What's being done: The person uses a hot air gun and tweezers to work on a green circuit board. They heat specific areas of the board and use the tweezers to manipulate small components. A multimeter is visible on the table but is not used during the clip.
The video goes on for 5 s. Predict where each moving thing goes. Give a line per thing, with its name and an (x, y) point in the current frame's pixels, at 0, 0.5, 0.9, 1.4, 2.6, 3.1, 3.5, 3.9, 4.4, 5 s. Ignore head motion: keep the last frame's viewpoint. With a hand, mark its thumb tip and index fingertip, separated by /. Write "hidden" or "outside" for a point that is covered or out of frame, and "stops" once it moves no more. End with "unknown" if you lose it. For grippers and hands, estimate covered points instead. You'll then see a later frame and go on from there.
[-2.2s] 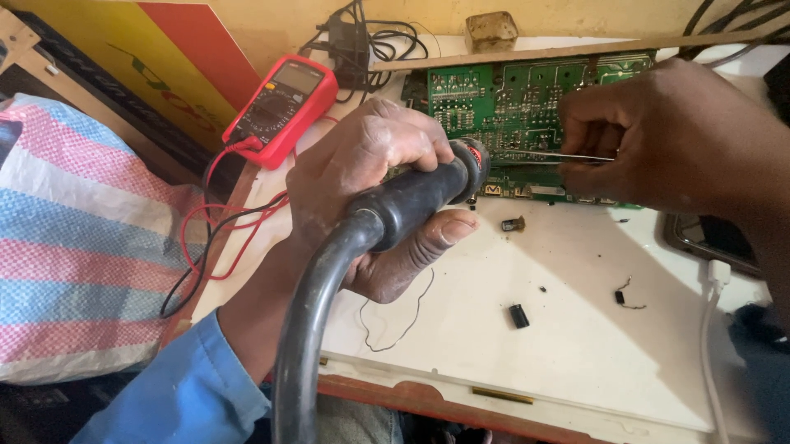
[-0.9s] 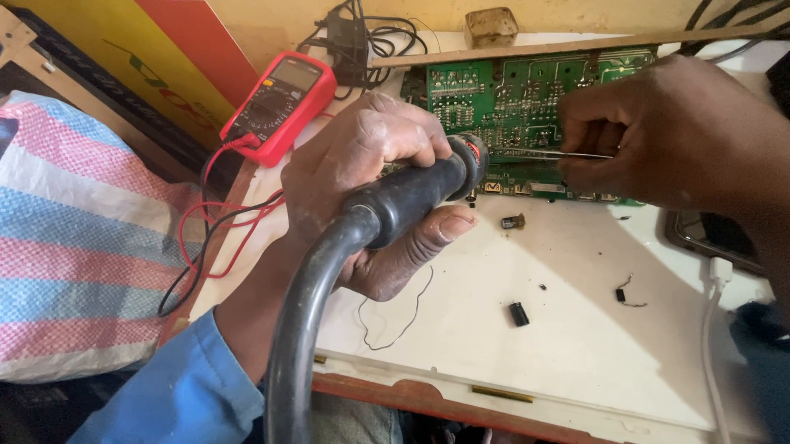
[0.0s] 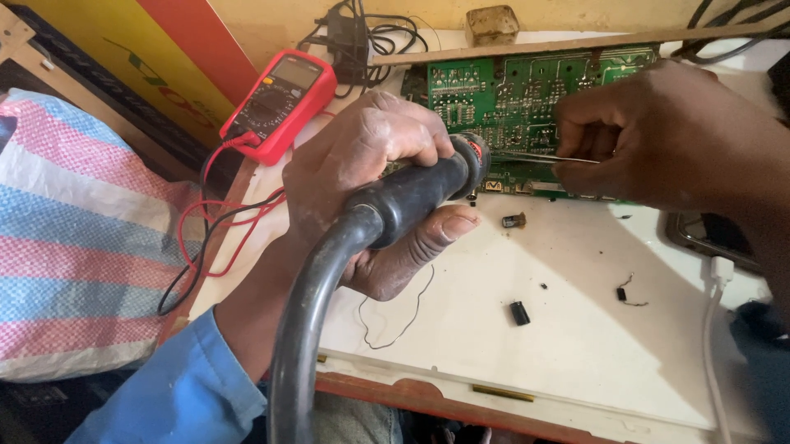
black hot air gun: (416, 190) (411, 186) (410, 187) (410, 189) (415, 199) (411, 188) (364, 162) (351, 149) (374, 166) (566, 116)
metal tweezers: (554, 158) (556, 155) (558, 156) (590, 148) (713, 13) (696, 16) outside outside (693, 2) outside
green circuit board with wooden panel: (538, 105) (538, 105) (538, 105) (538, 105) (541, 102) (540, 92) (538, 82) (536, 89) (536, 100) (560, 103)
left hand: (463, 222)/(433, 161) (458, 214)/(429, 159) (460, 215)/(427, 158) (461, 217)/(426, 159) (459, 236)/(416, 164) (446, 232)/(395, 161) (394, 195)/(322, 133) (378, 182)/(297, 124) (415, 222)/(350, 151) (609, 236)/(608, 199)
right hand: (570, 174)/(578, 176) (578, 171)/(586, 167) (579, 169)/(587, 167) (591, 166)/(612, 158) (678, 35)/(672, 41) (672, 33)/(667, 22) (673, 11)/outside (671, 15)/(673, 8) (670, 30)/(691, 47) outside

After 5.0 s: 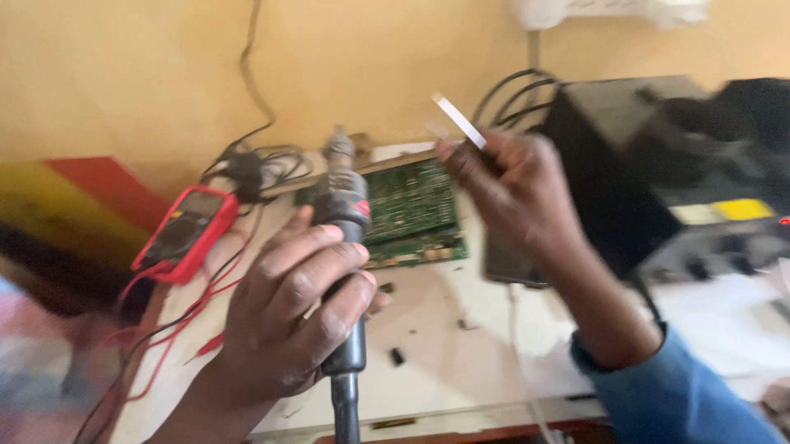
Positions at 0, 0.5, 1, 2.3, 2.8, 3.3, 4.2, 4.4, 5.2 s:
black hot air gun: (343, 244) (707, 156) outside outside hidden hidden hidden hidden hidden
metal tweezers: (460, 122) outside hidden hidden hidden hidden (361, 240) (365, 233) (367, 232)
green circuit board with wooden panel: (397, 200) (397, 200) (397, 200) (397, 200) (397, 200) (397, 200) (380, 204) stops
left hand: (383, 298)/(368, 282) outside unknown
right hand: (438, 149)/(477, 187) (729, 351)/(753, 375) outside outside unknown

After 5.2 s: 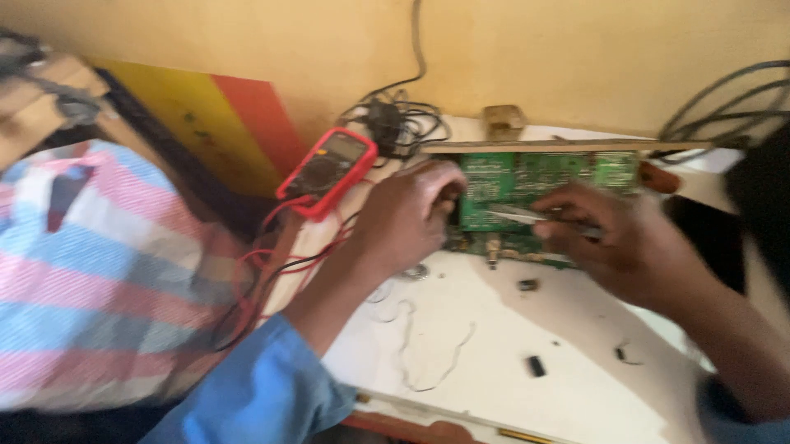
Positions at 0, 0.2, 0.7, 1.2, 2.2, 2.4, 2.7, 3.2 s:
metal tweezers: (533, 218) (546, 218) (555, 237) (532, 252) (541, 240) (538, 239) (541, 234) (551, 226)
left hand: (437, 208)/(461, 193) (437, 204)/(460, 192) (448, 204)/(466, 185) (448, 199)/(454, 190) stops
right hand: (540, 228)/(538, 214) (539, 227)/(543, 209) (523, 244)/(536, 243) (513, 262)/(518, 256) (516, 245)/(523, 245) (516, 243)/(521, 246) (518, 235)/(521, 243) (528, 227)/(530, 233)

